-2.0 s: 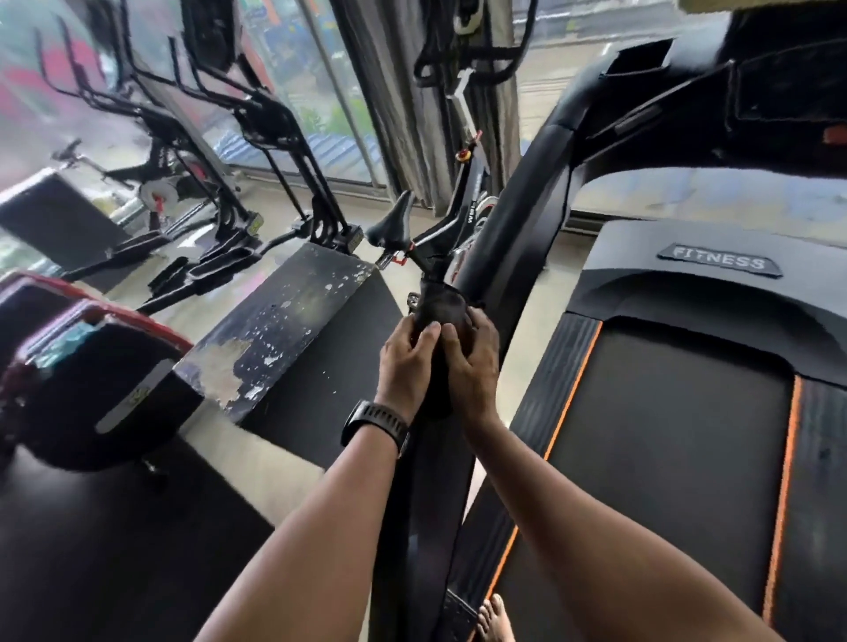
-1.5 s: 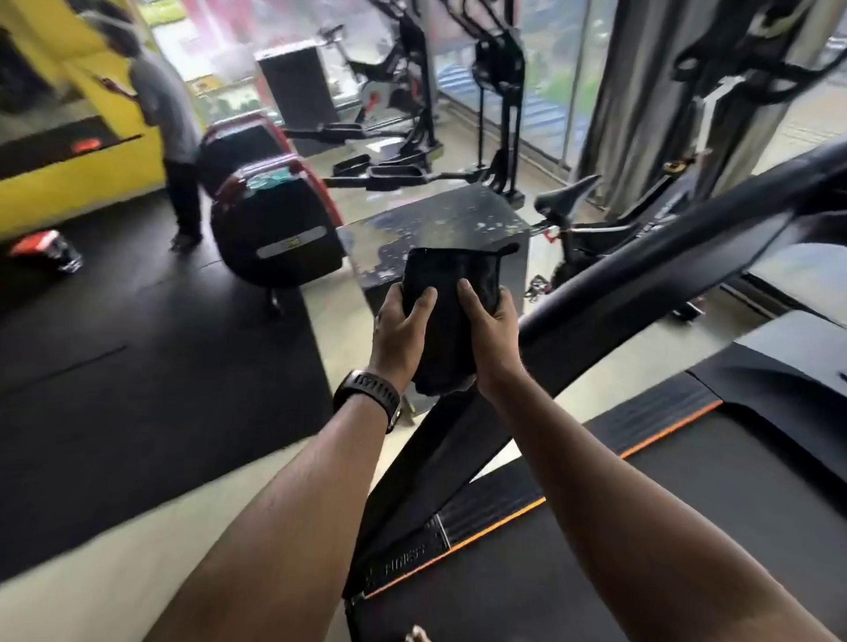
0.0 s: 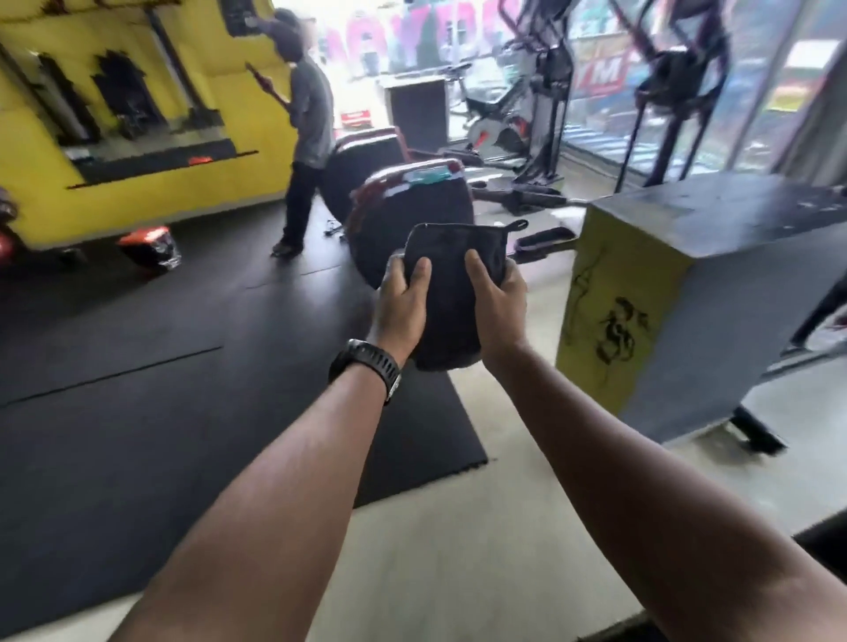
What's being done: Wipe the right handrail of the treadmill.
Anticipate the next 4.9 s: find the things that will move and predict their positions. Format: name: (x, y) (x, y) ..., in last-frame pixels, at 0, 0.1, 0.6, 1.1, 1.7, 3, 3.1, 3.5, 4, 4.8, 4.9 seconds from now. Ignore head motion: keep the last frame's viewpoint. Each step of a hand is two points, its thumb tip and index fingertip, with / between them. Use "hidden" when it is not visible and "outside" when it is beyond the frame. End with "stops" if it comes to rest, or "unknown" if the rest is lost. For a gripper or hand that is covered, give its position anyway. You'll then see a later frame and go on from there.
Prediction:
dark gray cleaning cloth: (451, 293) (472, 278) (670, 243) outside outside outside outside outside outside outside outside
left hand: (426, 256)/(424, 259) (448, 242)/(447, 246) (663, 200)/(655, 215) outside outside outside outside outside outside outside outside
right hand: (467, 250)/(470, 260) (491, 241)/(495, 249) (709, 202)/(725, 222) outside outside outside outside outside outside outside outside

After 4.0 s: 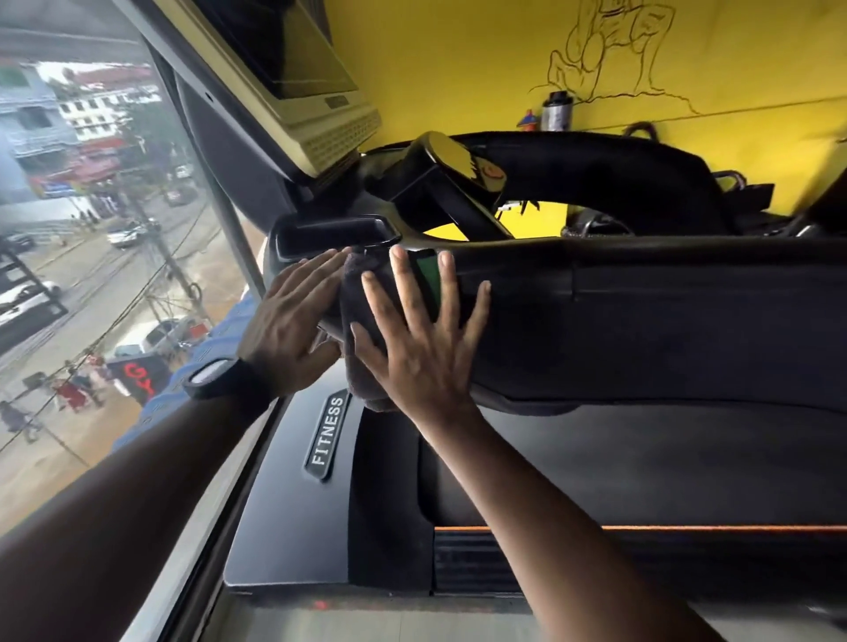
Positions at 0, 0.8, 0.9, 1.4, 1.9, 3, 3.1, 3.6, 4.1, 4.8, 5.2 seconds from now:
dark gray cleaning cloth: (394, 322) (416, 316) (459, 323) (512, 328) (461, 321) (499, 320) (517, 322) (567, 335) (530, 325) (583, 325) (595, 327)
left hand: (348, 328)/(353, 255) (359, 334)/(365, 258) (356, 338)/(365, 261) (373, 325)/(376, 257) (388, 333)/(391, 257) (430, 333)/(439, 259) (432, 335)/(440, 259) (425, 341)/(441, 258) (449, 336)/(456, 259) (497, 330)/(504, 258) (523, 318)/(531, 260)
right hand: (359, 318)/(380, 267) (379, 311)/(399, 264) (430, 311)/(455, 271) (489, 317)/(521, 286) (423, 308)/(441, 261) (461, 309)/(485, 261) (487, 304)/(513, 258) (549, 313)/(591, 284) (501, 307)/(529, 263) (558, 304)/(596, 264) (555, 309)/(609, 287)

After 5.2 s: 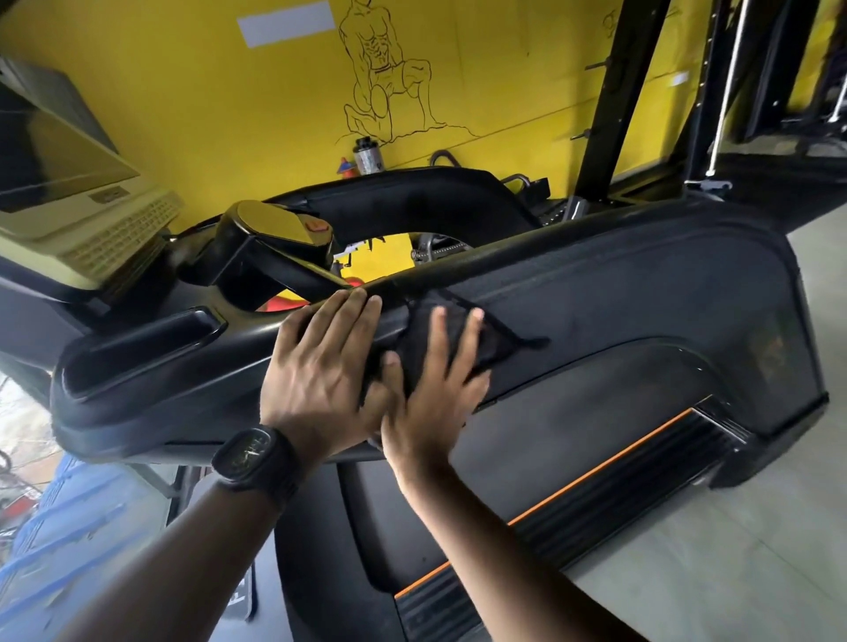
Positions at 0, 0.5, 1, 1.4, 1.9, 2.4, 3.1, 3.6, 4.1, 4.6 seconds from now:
dark gray cleaning cloth: (443, 348) (438, 332) (500, 341) (508, 340) (487, 321) (528, 309) (538, 305) (563, 311) (542, 295) (587, 304)
left hand: (376, 366)/(365, 306) (391, 361)/(380, 301) (405, 370)/(385, 291) (418, 363)/(398, 286) (435, 360)/(412, 280) (446, 355)/(421, 279) (477, 345)/(452, 269) (490, 343)/(472, 268) (506, 331)/(487, 262) (528, 329)/(506, 253)
right hand: (403, 345)/(442, 308) (406, 334)/(415, 291) (493, 320)/(523, 291) (501, 319)/(532, 289) (460, 318)/(474, 273) (519, 290)/(539, 254) (526, 282)/(546, 245) (557, 281)/(583, 252) (525, 279)/(538, 241) (595, 280)/(622, 257)

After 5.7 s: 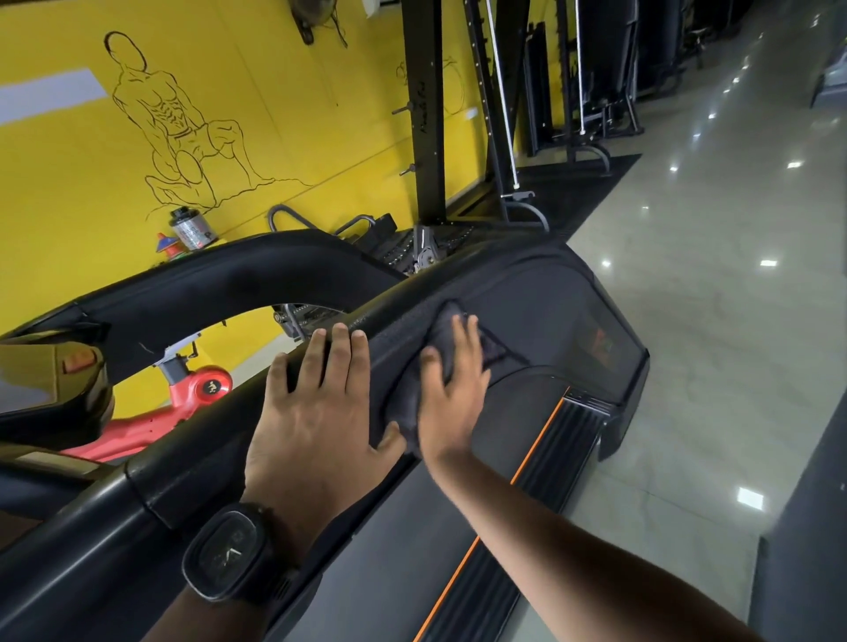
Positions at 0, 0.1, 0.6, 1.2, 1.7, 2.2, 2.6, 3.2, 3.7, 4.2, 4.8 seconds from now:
dark gray cleaning cloth: (433, 371) (420, 361) (453, 340) (456, 323) (490, 323) (484, 306) (495, 295) (514, 304) (525, 300) (527, 293) (544, 294)
left hand: (387, 426)/(343, 340) (392, 419)/(347, 339) (411, 404)/(368, 323) (434, 382)/(394, 309) (451, 370)/(411, 298) (469, 354)/(428, 286) (487, 336)/(450, 276) (499, 325)/(461, 268) (508, 320)/(469, 263) (521, 310)/(483, 256) (548, 291)/(510, 245)
right hand: (430, 346)/(451, 311) (396, 350)/(403, 305) (455, 313)/(469, 281) (445, 307)/(449, 270) (490, 299)/(505, 275) (473, 292)/(476, 259) (488, 279)/(491, 249) (501, 296)/(514, 265) (526, 279)/(537, 258) (526, 276)/(534, 250) (557, 270)/(565, 256)

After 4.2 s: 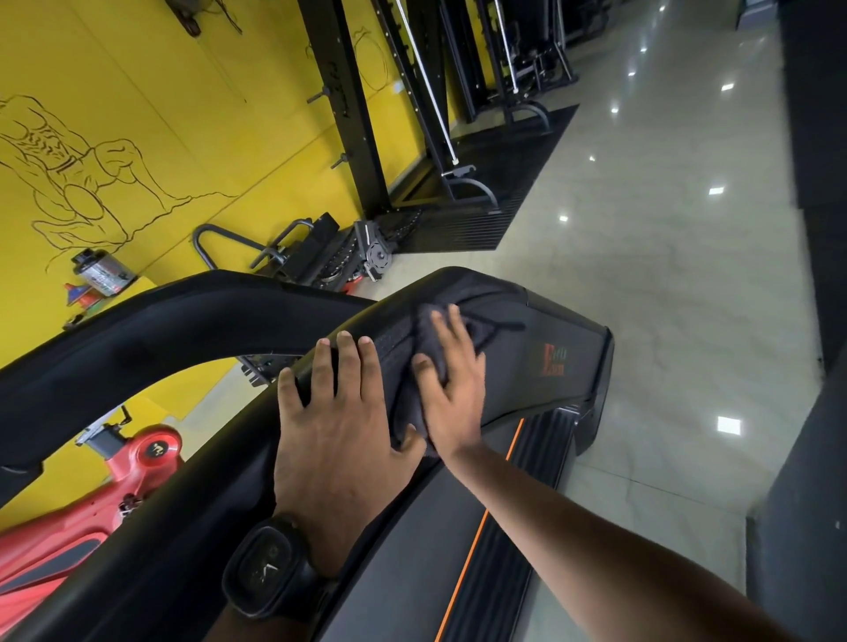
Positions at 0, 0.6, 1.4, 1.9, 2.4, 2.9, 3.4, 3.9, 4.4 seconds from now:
dark gray cleaning cloth: (429, 371) (459, 352) (469, 328) (485, 322) (498, 359) (493, 310) (498, 326) (488, 286) (498, 267)
left hand: (409, 424)/(351, 347) (447, 380)/(393, 314) (468, 357)/(422, 291) (482, 345)/(446, 276) (492, 342)/(456, 276) (501, 335)/(466, 272) (503, 337)/(470, 274) (505, 305)/(470, 284) (475, 285)/(460, 262)
right hand: (422, 350)/(430, 309) (468, 321)/(479, 295) (463, 313)/(462, 282) (492, 297)/(494, 274) (506, 331)/(515, 315) (490, 292)/(493, 270) (511, 294)/(516, 280) (499, 272)/(493, 259) (513, 247)/(533, 241)

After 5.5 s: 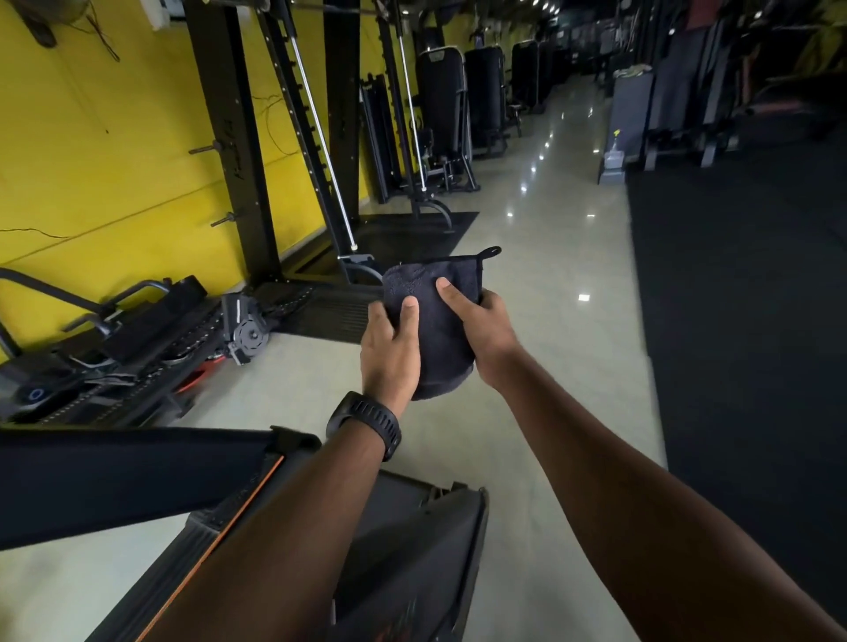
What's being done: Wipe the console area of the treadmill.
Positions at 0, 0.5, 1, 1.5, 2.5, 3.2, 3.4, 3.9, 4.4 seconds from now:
dark gray cleaning cloth: (435, 326) (404, 235) (350, 221) (292, 231) (55, 312) outside outside hidden hidden
left hand: (408, 296)/(406, 309) (379, 215)/(378, 227) (327, 211)/(333, 221) (271, 224)/(279, 234) (31, 299)/(37, 317) outside unknown
right hand: (440, 281)/(440, 290) (401, 206)/(406, 214) (340, 206)/(338, 208) (284, 219)/(273, 221) (42, 298)/(19, 317) outside unknown

